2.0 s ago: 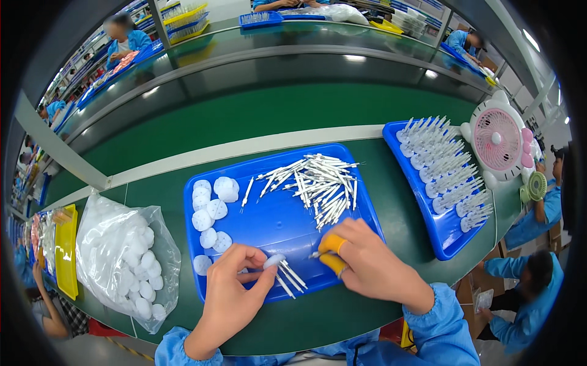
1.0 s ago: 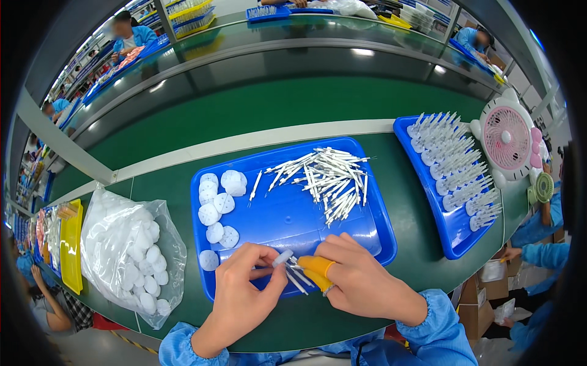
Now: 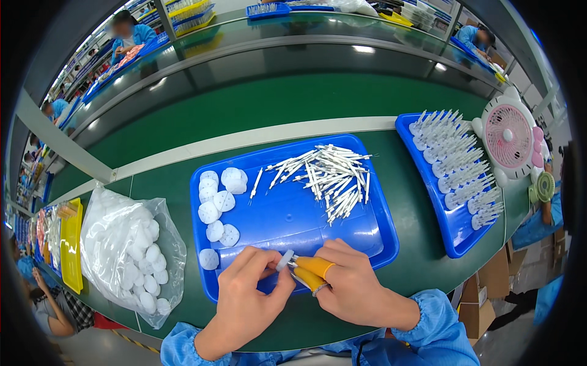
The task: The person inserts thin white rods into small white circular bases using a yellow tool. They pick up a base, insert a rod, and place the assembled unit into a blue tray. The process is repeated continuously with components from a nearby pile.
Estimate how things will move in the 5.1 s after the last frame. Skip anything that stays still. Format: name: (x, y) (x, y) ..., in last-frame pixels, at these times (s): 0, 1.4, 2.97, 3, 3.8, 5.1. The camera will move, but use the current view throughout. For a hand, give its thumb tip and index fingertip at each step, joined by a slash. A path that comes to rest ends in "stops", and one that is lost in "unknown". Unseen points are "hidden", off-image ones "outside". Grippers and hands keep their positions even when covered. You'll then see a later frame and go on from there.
white round base with rods: (285, 260) (288, 256) (298, 264) (298, 264) (295, 259) (465, 208)
left hand: (286, 270)/(281, 260) (288, 275)/(279, 239) (303, 281)/(292, 241) (303, 281)/(291, 241) (299, 279)/(287, 238) (241, 277)/(231, 262)
right hand: (319, 284)/(302, 267) (333, 290)/(313, 267) (331, 286)/(309, 264) (331, 286)/(308, 265) (329, 294)/(307, 278) (474, 207)/(473, 193)

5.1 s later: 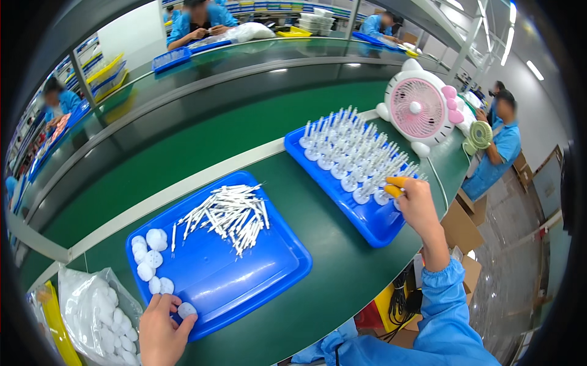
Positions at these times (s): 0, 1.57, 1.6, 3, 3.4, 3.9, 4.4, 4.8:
white round base: (187, 311) (214, 295) (214, 296) (208, 291) (214, 294) (213, 296) (217, 294) (218, 296)
thin white rod: hidden (227, 296) (227, 297) (225, 301) (235, 303) (230, 310) (233, 297) hidden
thin white rod: hidden (234, 274) (234, 274) (240, 276) (236, 285) (228, 296) (227, 292) (222, 297)
left hand: (191, 320)/(178, 309) (214, 300)/(211, 293) (216, 301)/(212, 293) (206, 298)/(203, 290) (215, 300)/(212, 295) (213, 299)/(213, 293) (220, 301)/(210, 297) (222, 303)/(214, 297)
right hand: (393, 191)/(387, 179) (253, 310)/(229, 296) (255, 312)/(232, 297) (263, 281)/(250, 271) (266, 291)/(250, 281) (263, 310)/(243, 298) (261, 301)/(235, 288) (254, 314)/(235, 300)

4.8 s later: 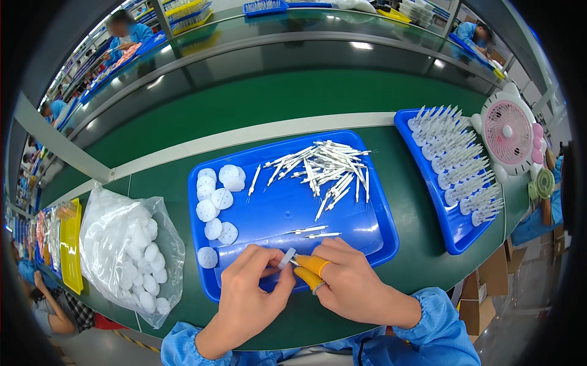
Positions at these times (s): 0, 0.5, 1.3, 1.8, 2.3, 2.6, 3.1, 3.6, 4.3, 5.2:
white round base: (287, 258) (285, 255) (282, 255) (285, 258) (274, 246) (273, 251) (281, 253) (282, 258) (283, 254) (287, 255)
thin white rod: (324, 235) (324, 235) (298, 258) (291, 263) hidden hidden hidden hidden hidden hidden
thin white rod: (310, 229) (310, 229) (310, 229) (310, 229) (304, 236) (299, 254) (295, 258) (289, 263) hidden hidden
left hand: (289, 266)/(283, 259) (283, 266)/(279, 255) (284, 265)/(279, 255) (286, 268)/(280, 259) (275, 257)/(271, 247) (274, 258)/(272, 253) (280, 264)/(276, 255) (285, 267)/(278, 259) (291, 272)/(277, 237) (289, 273)/(278, 238)
right hand: (317, 287)/(304, 267) (318, 271)/(304, 256) (332, 278)/(311, 259) (317, 282)/(302, 266) (326, 252)/(315, 239) (327, 269)/(310, 252) (329, 274)/(305, 253) (317, 284)/(305, 268) (328, 282)/(305, 255) (330, 285)/(308, 263)

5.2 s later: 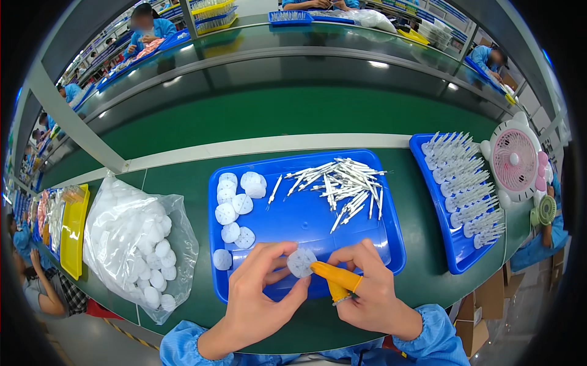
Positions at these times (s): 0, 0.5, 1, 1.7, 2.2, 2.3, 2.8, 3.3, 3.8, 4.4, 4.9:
white round base: (302, 263) (309, 268) (311, 269) (313, 273) (313, 273) (312, 271) (309, 268) (317, 287) (482, 246) (477, 248) (477, 248)
left hand: (301, 280)/(296, 246) (310, 285)/(300, 247) (307, 288)/(302, 248) (313, 289)/(308, 251) (315, 289)/(307, 251) (313, 288)/(305, 249) (311, 288)/(301, 246) (313, 309)/(303, 258) (294, 274)/(293, 282) (275, 260)/(275, 288) (266, 266)/(269, 297)
right hand: (339, 295)/(322, 272) (346, 290)/(328, 265) (341, 294)/(326, 274) (337, 295)/(315, 274) (338, 291)/(322, 272) (341, 294)/(324, 274) (337, 299)/(326, 286) (329, 305)/(321, 276) (476, 246)/(477, 240) (471, 264)/(475, 254) (372, 285)/(377, 270)

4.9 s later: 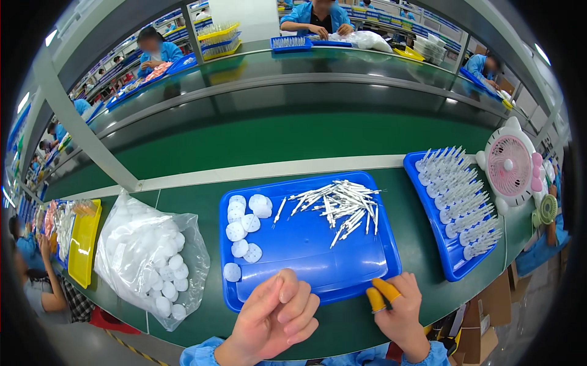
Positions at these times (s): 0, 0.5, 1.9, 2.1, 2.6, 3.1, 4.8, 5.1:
white round base: (232, 272) (232, 272) (232, 272) (232, 272) (232, 272) (232, 272) (305, 268) (308, 270)
thin white rod: hidden hidden (339, 254) (339, 254) (339, 254) (339, 253) (319, 273) (314, 277)
left hand: (272, 274)/(274, 300) (250, 288)/(261, 314) (221, 312)/(236, 335) (222, 314)/(238, 340) (226, 316)/(242, 342) (269, 330)/(283, 338) (306, 277)/(302, 269) (308, 281)/(301, 274)
right hand: (372, 295)/(375, 281) (361, 304)/(356, 284) (356, 262)/(347, 252) (355, 262)/(347, 252) (355, 262)/(347, 252) (358, 265)/(346, 252) (337, 288)/(324, 270) (329, 293)/(317, 276)

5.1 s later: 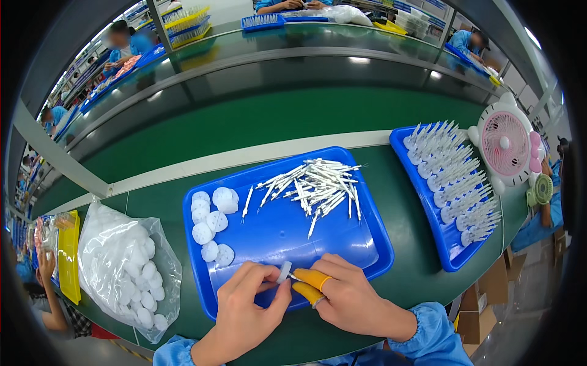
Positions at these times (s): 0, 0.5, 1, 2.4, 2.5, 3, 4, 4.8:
thin white rod: (293, 277) (293, 280) (292, 280) (296, 291) (300, 282) (298, 282) (296, 280) (295, 291)
thin white rod: hidden hidden hidden (293, 276) (295, 271) (289, 277) (294, 278) (299, 287)
thin white rod: hidden hidden hidden (334, 244) (334, 244) (334, 244) (333, 243) (295, 277)
left hand: (287, 283)/(279, 275) (288, 286)/(282, 277) (286, 288)/(282, 276) (279, 279)/(278, 267) (279, 279)/(276, 268) (282, 283)/(276, 277) (275, 277)/(272, 267) (279, 281)/(276, 270)
right hand: (312, 294)/(297, 276) (314, 300)/(300, 284) (314, 294)/(296, 281) (324, 294)/(298, 272) (325, 289)/(302, 269) (312, 299)/(297, 281) (345, 255)/(336, 243) (324, 292)/(298, 275)

